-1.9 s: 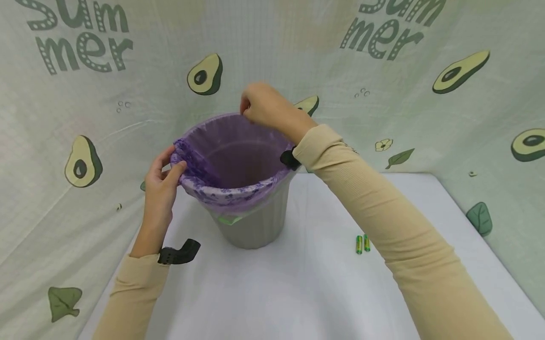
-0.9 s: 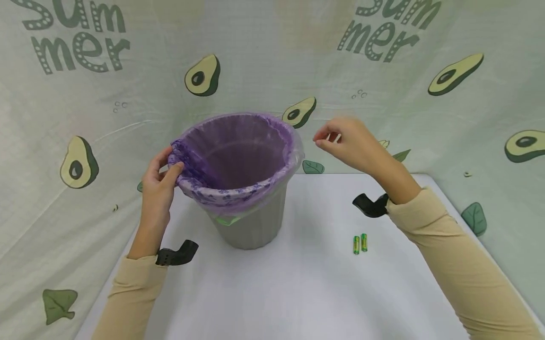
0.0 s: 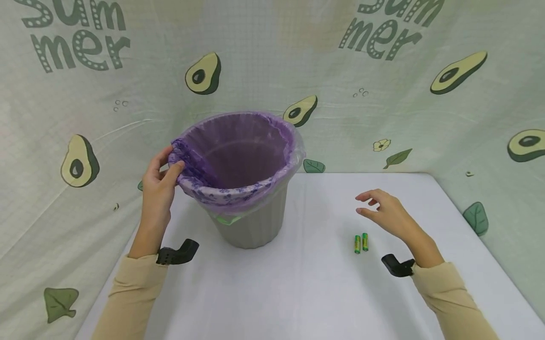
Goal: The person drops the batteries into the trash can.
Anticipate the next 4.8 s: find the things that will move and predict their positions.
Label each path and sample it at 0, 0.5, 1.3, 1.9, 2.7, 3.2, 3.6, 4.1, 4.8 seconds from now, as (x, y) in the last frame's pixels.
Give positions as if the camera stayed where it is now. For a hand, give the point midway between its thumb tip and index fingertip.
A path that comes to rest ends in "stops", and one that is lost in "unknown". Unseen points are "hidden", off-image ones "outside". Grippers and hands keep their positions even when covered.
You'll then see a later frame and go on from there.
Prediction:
green and yellow battery: (365, 242) (365, 242) (366, 242) (361, 242) (363, 228) (349, 197) (324, 175) (289, 174) hidden
right hand: (362, 206) (367, 223) (368, 242) (370, 249) (369, 229) (354, 196) (330, 173) (292, 174) (257, 187)

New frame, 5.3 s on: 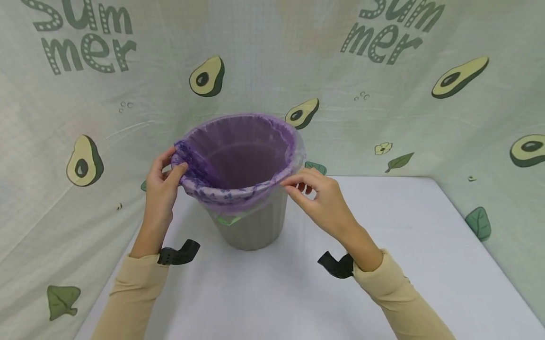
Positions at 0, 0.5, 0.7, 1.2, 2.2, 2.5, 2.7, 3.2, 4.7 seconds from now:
green and yellow battery: (349, 246) (349, 246) (349, 246) (349, 246) (347, 245) (347, 245) (348, 246) (348, 250) (325, 177)
right hand: (285, 190) (333, 202) (344, 211) (355, 228) (354, 246) (351, 246) (349, 248) (350, 249) (333, 168)

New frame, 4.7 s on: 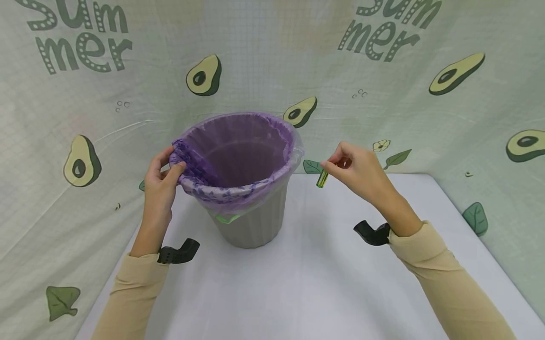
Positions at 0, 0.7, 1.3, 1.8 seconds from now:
green and yellow battery: (324, 176) (296, 153) (286, 158) hidden
right hand: (331, 166) (305, 141) (293, 152) unknown

